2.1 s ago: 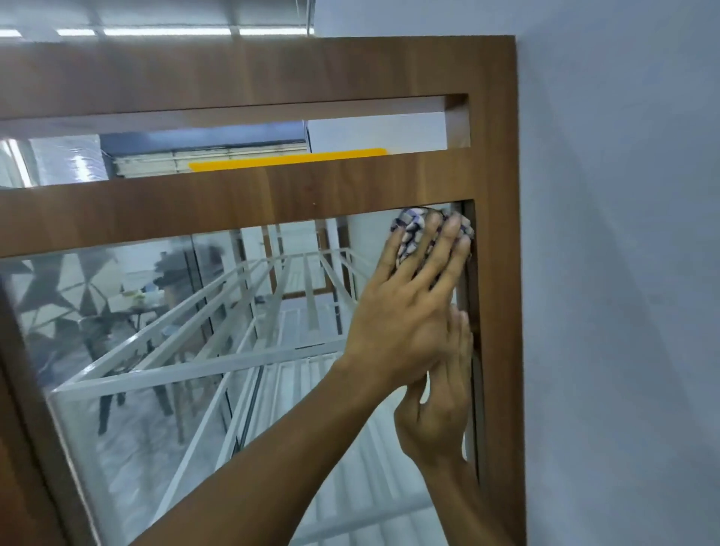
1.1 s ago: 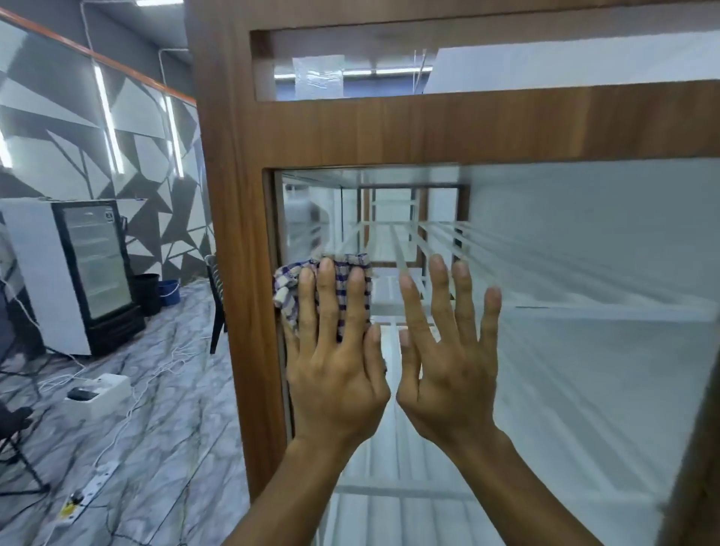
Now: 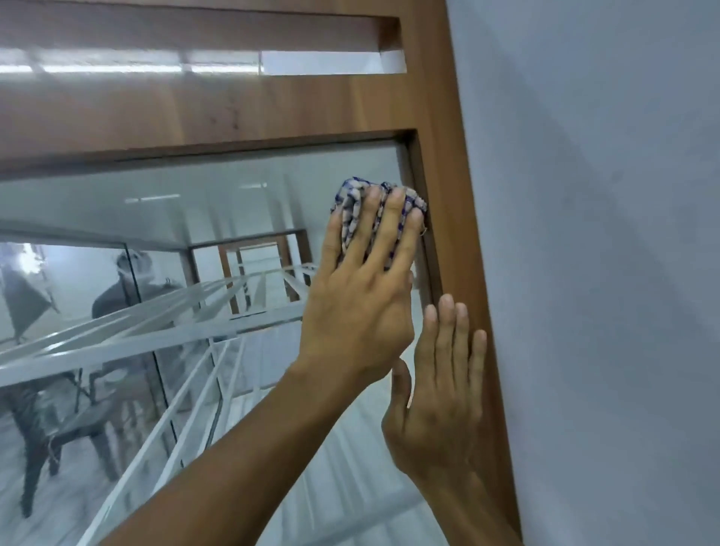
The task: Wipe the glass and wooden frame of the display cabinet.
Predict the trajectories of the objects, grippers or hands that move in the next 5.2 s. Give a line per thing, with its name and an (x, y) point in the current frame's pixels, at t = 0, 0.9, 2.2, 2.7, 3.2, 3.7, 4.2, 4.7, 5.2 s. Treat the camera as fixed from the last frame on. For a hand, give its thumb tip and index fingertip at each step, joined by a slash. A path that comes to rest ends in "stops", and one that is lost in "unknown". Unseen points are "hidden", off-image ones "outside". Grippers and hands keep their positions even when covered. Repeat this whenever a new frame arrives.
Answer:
blue and white checkered rag: (378, 216) outside (384, 334) (28, 428) outside outside outside (206, 443) (407, 374)
left hand: (404, 270)/(406, 205) (43, 376)/outside (398, 368)/(417, 312) (104, 443)/(70, 375) (1, 544)/outside outside (35, 540)/outside (269, 459)/(244, 402) (438, 409)/(442, 351)
right hand: (405, 353)/(433, 305) (138, 405)/(137, 319) (390, 440)/(411, 375) (180, 480)/(191, 398) (184, 510)/(195, 409) (185, 529)/(192, 432) (186, 525)/(193, 434) (293, 504)/(302, 421) (401, 522)/(435, 454)

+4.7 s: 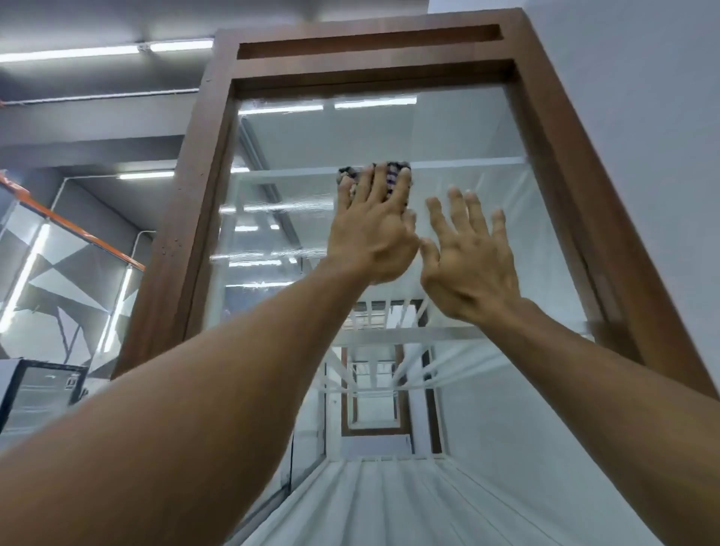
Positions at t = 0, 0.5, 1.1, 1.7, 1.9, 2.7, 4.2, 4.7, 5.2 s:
blue and white checkered rag: (375, 184) (517, 176) (373, 218) (274, 273) (348, 230) (548, 262) (437, 294) (571, 314) (387, 339)
left hand: (410, 205)/(400, 162) (550, 208)/(547, 164) (399, 246)/(401, 200) (310, 297)/(301, 242) (381, 254)/(371, 208) (590, 310)/(582, 252) (476, 334)/(464, 275) (609, 375)/(603, 312) (411, 390)/(416, 327)
right hand: (424, 236)/(434, 190) (521, 281)/(550, 229) (408, 285)/(422, 234) (347, 299)/(360, 244) (427, 296)/(443, 242) (564, 407)/(583, 344) (508, 392)/(522, 329) (572, 458)/(601, 393) (429, 409)/(443, 346)

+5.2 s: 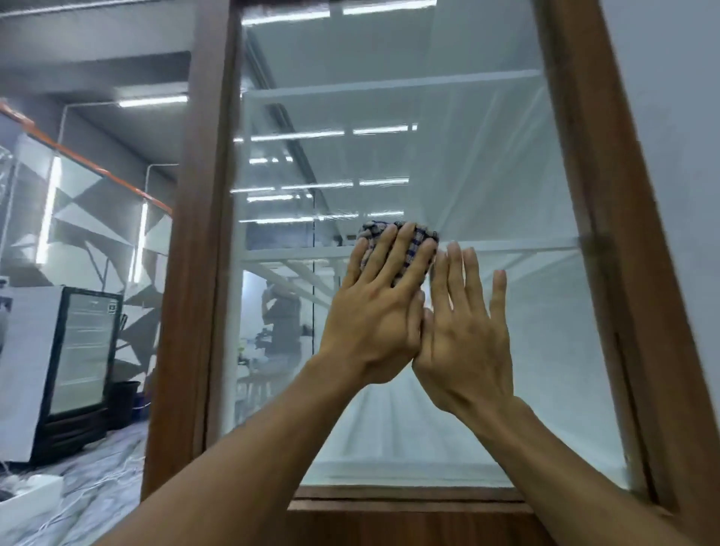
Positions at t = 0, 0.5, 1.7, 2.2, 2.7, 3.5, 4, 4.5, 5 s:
blue and white checkered rag: (397, 248) (287, 302) (589, 357) (610, 442) (522, 425) (398, 403) (289, 387) (239, 413) (255, 370)
left hand: (416, 289)/(423, 239) (324, 332)/(313, 277) (603, 423)/(628, 364) (613, 500)/(665, 468) (509, 487)/(554, 450) (396, 460)/(429, 409) (317, 426)/(315, 361) (291, 440)/(257, 380) (299, 402)/(272, 338)
right hand: (430, 304)/(446, 254) (373, 328)/(383, 271) (620, 481)/(682, 437) (632, 518)/(686, 471) (559, 497)/(619, 449) (441, 464)/(463, 396) (360, 440)/(371, 371) (310, 426)/(316, 357) (320, 373)/(319, 315)

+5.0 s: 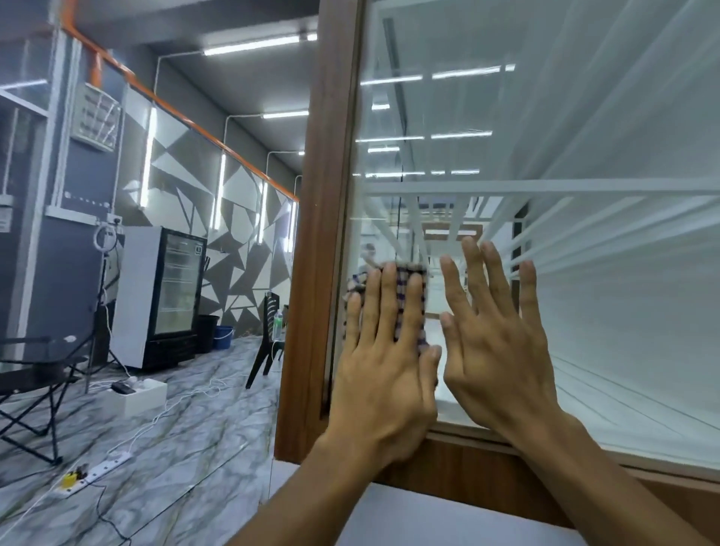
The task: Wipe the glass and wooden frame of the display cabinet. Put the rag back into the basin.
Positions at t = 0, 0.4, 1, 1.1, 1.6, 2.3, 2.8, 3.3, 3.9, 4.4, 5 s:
blue and white checkered rag: (387, 302) (399, 135) (469, 281) (452, 289) (374, 302) outside (48, 361) (106, 339) (199, 324) (261, 312) (304, 305)
left hand: (431, 338)/(407, 271) (442, 162)/(421, 103) (501, 334)/(502, 264) (495, 335)/(484, 265) (388, 286)/(383, 279) outside (45, 375)/(9, 362) (101, 340)/(85, 345) (200, 326)/(189, 326) (262, 315)/(254, 312) (304, 308)/(299, 305)
right hand: (451, 313)/(454, 253) (472, 233)/(472, 178) (561, 323)/(583, 258) (552, 331)/(580, 262) (446, 356)/(423, 321) (90, 469)/(95, 485) (139, 376)/(140, 400) (158, 346)/(168, 363) (222, 331)/(225, 339) (276, 317)/(277, 325) (314, 311)/(313, 315)

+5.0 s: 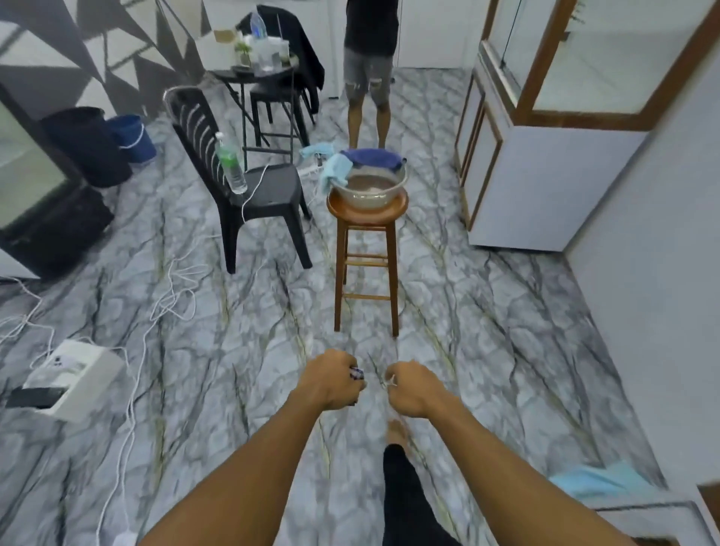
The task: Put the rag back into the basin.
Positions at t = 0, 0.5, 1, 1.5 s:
blue and white checkered rag: (357, 373) (371, 217) (379, 182) (379, 191)
left hand: (360, 382)/(346, 389) (377, 218)/(371, 222) (385, 186)/(379, 172) (378, 194)/(376, 188)
right hand: (395, 388)/(387, 375) (384, 224)/(379, 230) (388, 186)/(387, 178) (384, 193)/(380, 187)

